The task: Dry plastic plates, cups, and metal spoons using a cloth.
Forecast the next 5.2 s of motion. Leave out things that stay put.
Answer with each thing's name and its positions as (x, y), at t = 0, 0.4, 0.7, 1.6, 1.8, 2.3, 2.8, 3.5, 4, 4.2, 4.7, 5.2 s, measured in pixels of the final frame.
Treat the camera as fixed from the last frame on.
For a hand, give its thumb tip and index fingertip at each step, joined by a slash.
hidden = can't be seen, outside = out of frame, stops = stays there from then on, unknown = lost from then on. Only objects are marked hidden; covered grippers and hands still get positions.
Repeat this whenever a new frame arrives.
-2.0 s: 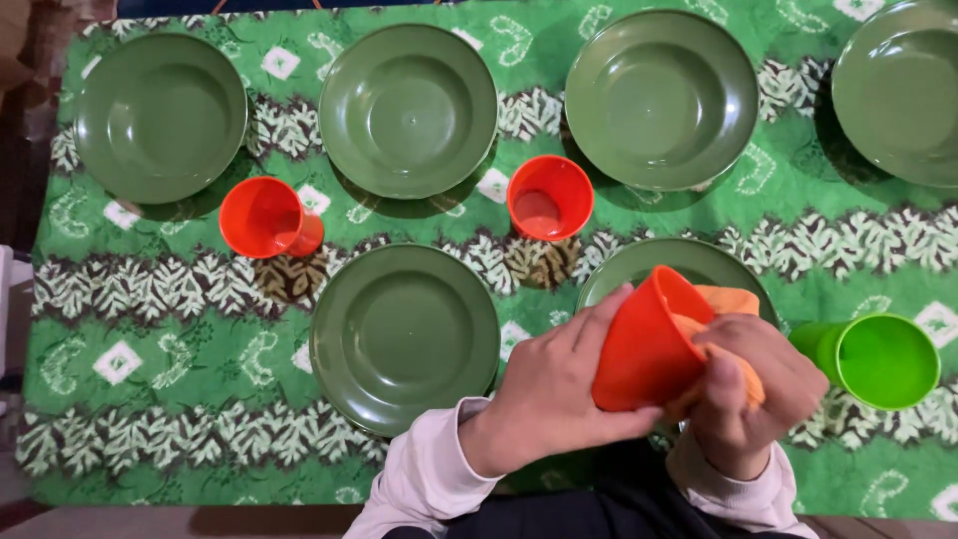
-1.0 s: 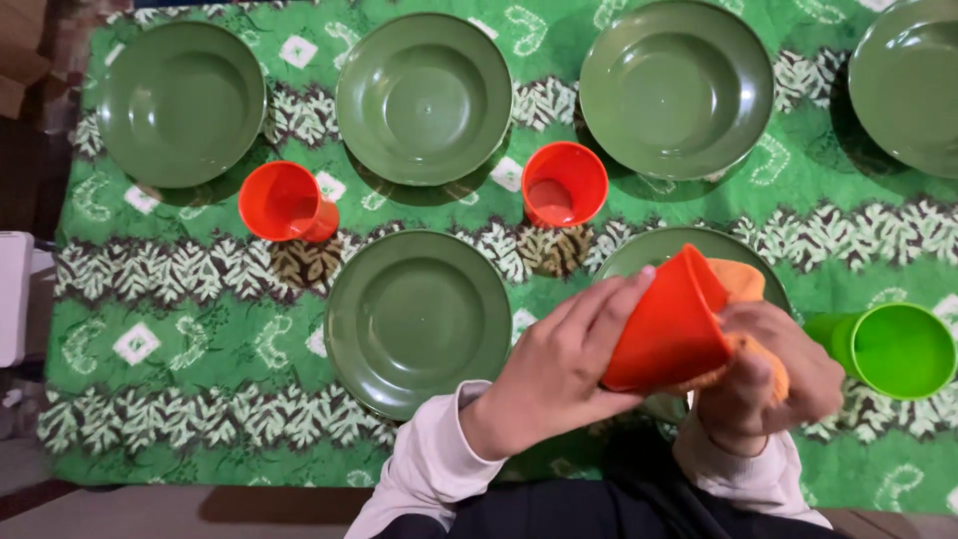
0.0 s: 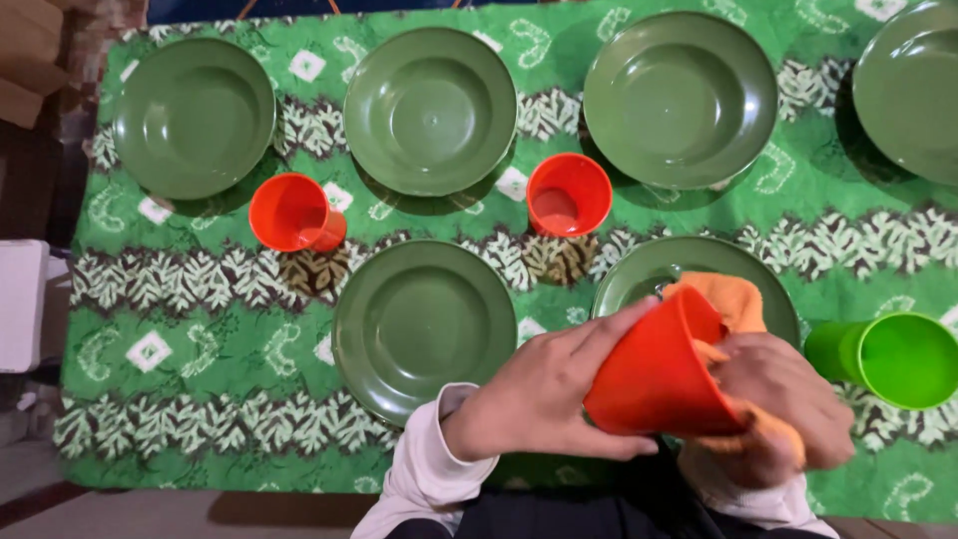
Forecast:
red plastic cup: (663, 371) (682, 421) (640, 323) (654, 401) (645, 359) (653, 364) (666, 413) (664, 460) (650, 359) (650, 329) (657, 360) (655, 454)
orange cloth: (730, 310) (687, 306) (717, 329) (690, 299) (718, 310) (727, 315) (699, 307) (680, 331) (708, 295) (725, 320) (735, 381) (692, 333)
left hand: (649, 456)/(651, 299) (641, 503)/(694, 345) (637, 395)/(618, 270) (626, 488)/(664, 328) (643, 448)/(641, 292) (647, 448)/(642, 295) (629, 501)/(680, 341) (613, 531)/(693, 383) (647, 445)/(649, 293) (649, 402)/(625, 270) (649, 440)/(648, 291) (587, 481)/(674, 404)
right hand: (758, 426)/(718, 390) (828, 477)/(743, 423) (696, 314)/(674, 321) (792, 475)/(710, 409) (733, 383)/(696, 364) (725, 415)/(709, 374) (811, 476)/(725, 420) (826, 528)/(759, 474) (764, 395)/(704, 374) (724, 329)/(688, 326) (766, 437)/(709, 371) (768, 511)/(732, 479)

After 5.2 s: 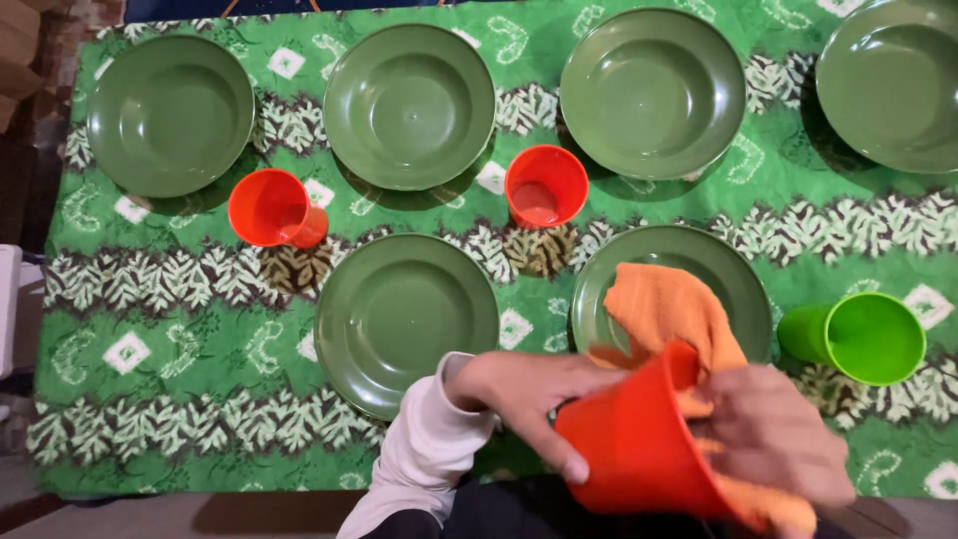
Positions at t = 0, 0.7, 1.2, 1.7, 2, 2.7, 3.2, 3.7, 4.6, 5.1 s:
red plastic cup: (641, 439) (623, 327) (617, 378) (616, 344) (604, 431) (622, 350) (626, 353) (635, 340) (621, 346) (595, 383)
orange cloth: (674, 317) (685, 337) (678, 289) (687, 311) (672, 323) (691, 317) (705, 297) (711, 309) (689, 303) (674, 354)
left hand: (575, 469)/(658, 389) (609, 352)/(604, 276) (593, 334)/(638, 318) (592, 324)/(612, 286) (610, 350)/(623, 393) (593, 333)/(616, 295) (577, 324)/(604, 258) (646, 389)/(622, 287) (625, 413)/(628, 292) (569, 438)/(611, 320)
right hand: (752, 488)/(716, 459) (666, 422)/(657, 367) (721, 477)/(668, 413) (675, 410)/(653, 375) (690, 500)/(664, 471) (677, 413)/(657, 375) (705, 404)/(690, 382) (716, 415)/(689, 379) (712, 423)/(676, 375) (753, 407)/(763, 371)

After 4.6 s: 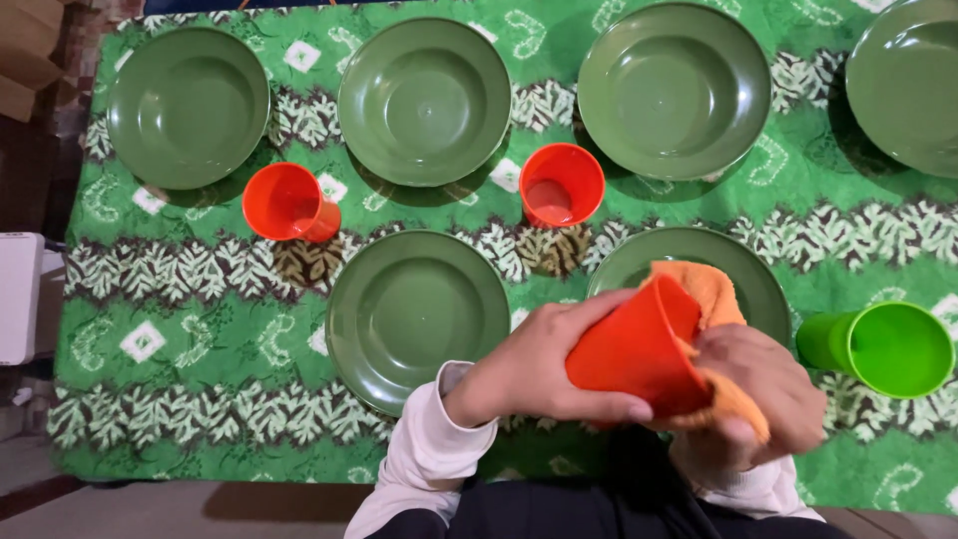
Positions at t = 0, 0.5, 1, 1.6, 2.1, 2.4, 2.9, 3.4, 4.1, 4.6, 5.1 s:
red plastic cup: (639, 349) (610, 385) (572, 353) (599, 337) (603, 326) (600, 336) (600, 324) (571, 295) (662, 320) (694, 387) (640, 300)
orange cloth: (711, 307) (695, 358) (634, 278) (579, 404) (592, 411) (607, 409) (606, 399) (757, 355) (835, 343) (694, 250) (806, 297)
left hand: (641, 417)/(648, 294) (582, 439)/(629, 322) (587, 405)/(598, 293) (592, 337)/(631, 310) (599, 345)/(628, 302) (598, 359)/(629, 305) (607, 349)/(624, 296) (591, 364)/(545, 240) (643, 399)/(621, 268) (659, 487)/(653, 308) (648, 391)/(601, 258)
right hand: (732, 431)/(695, 381) (776, 417)/(787, 380) (618, 380)/(601, 347) (604, 377)/(572, 326) (602, 362)/(573, 312) (604, 374)/(587, 340) (602, 358)/(587, 338) (670, 314)/(684, 261) (854, 281)/outside (793, 435)/(936, 478) (664, 398)/(684, 380)

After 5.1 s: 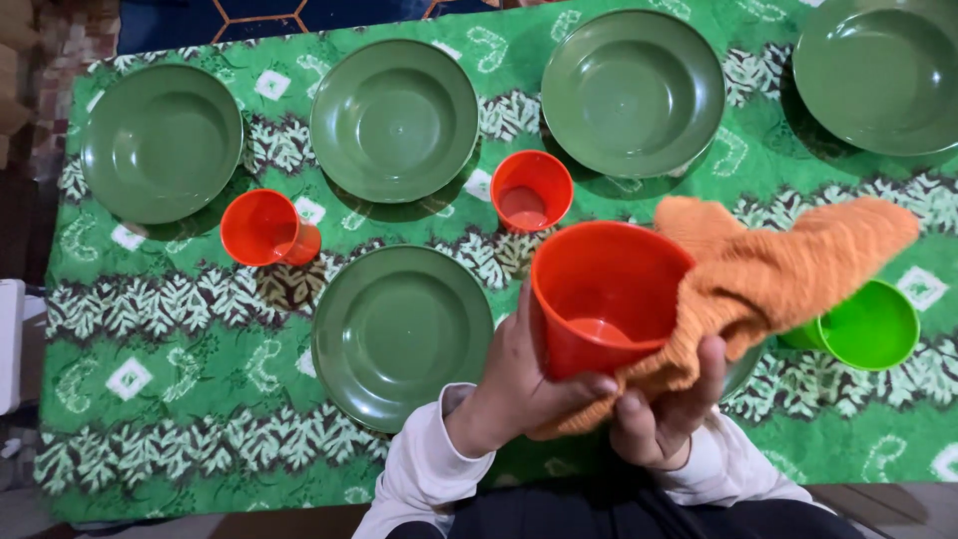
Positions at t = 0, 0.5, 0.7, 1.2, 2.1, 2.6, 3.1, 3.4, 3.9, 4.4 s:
red plastic cup: (606, 299) (665, 403) (650, 370) (468, 292) (687, 299) (811, 149) (779, 149) (780, 156) (778, 164) (778, 164)
orange cloth: (756, 284) (596, 265) (564, 261) (568, 386) (547, 376) stops
green plastic cup: (864, 326) (864, 326) (864, 326) (864, 326) (864, 326) (864, 326) (864, 326) (864, 326) (864, 326) (759, 324)
left hand: (612, 388)/(564, 261) (604, 425)/(610, 311) (606, 363)/(619, 370) (420, 266)/(392, 224) (644, 387)/(636, 257) (402, 287)/(275, 229) (375, 279)/(261, 227) (380, 279)/(275, 224) (392, 283)/(297, 225) (601, 349)/(581, 262)
right hand: (638, 392)/(654, 373) (608, 342)/(598, 314) (594, 327)/(581, 292) (564, 334)/(553, 294) (680, 352)/(788, 267) (816, 188)/(871, 119) (782, 198)/(858, 122) (780, 204)/(870, 121) (832, 348)/(850, 237) (820, 421)/(848, 262)

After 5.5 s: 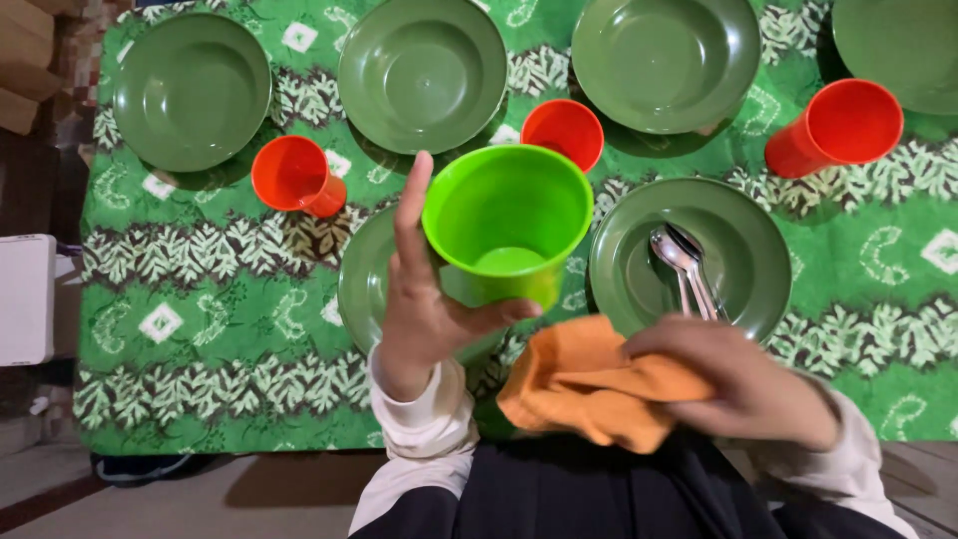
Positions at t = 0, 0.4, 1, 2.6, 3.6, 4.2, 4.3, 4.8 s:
orange cloth: (599, 386) (756, 308) (711, 443) (763, 277) (685, 369) (656, 315) (665, 329) (659, 300)
green plastic cup: (507, 225) (634, 272) (658, 335) (666, 361) (635, 416) (608, 297) (607, 318) (600, 312)
left hand: (533, 315)/(415, 168) (638, 356)/(554, 197) (618, 429)/(597, 246) (604, 421)/(595, 267) (589, 458)/(631, 308) (604, 372)/(596, 247) (604, 393)/(603, 258) (593, 381)/(588, 250)
right hand: (649, 406)/(627, 362) (758, 338)/(772, 279) (691, 354)/(718, 314) (716, 409)/(650, 241) (789, 514)/(679, 425) (618, 392)/(619, 340) (666, 435)/(638, 364) (651, 396)/(635, 337)

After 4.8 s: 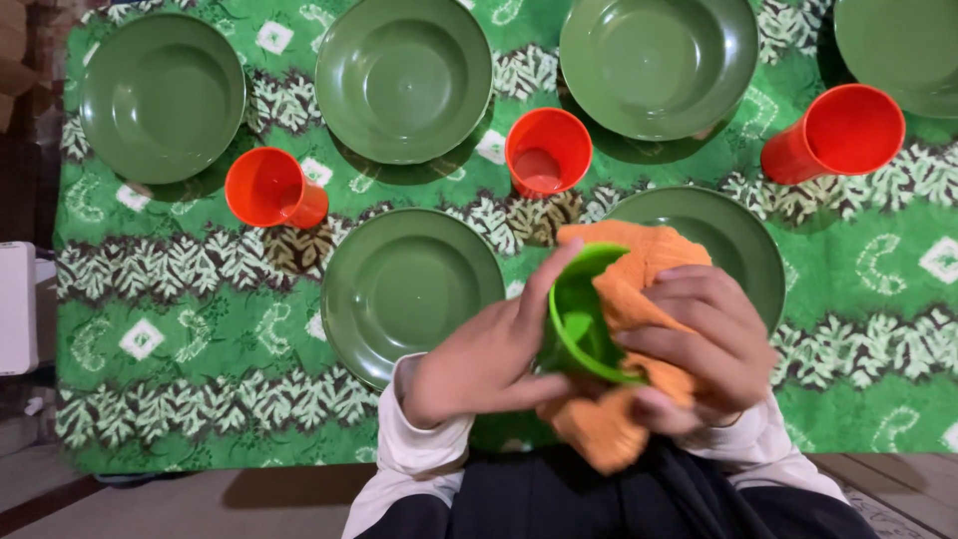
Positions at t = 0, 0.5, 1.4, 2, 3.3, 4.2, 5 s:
orange cloth: (636, 307) (664, 336) (663, 332) (643, 289) (669, 333) (648, 325) (648, 314)
green plastic cup: (584, 314) (612, 385) (614, 397) (586, 297) (609, 333) (596, 312) (603, 294)
left hand: (581, 381)/(574, 249) (583, 431)/(612, 288) (583, 442)/(618, 295) (584, 369)/(582, 236) (616, 418)/(612, 255) (597, 383)/(596, 248) (601, 367)/(598, 237)
right hand: (636, 397)/(621, 337) (753, 487)/(667, 398) (755, 497)/(673, 409) (620, 369)/(630, 330) (695, 437)/(662, 372) (639, 407)/(636, 352) (627, 376)/(633, 333)

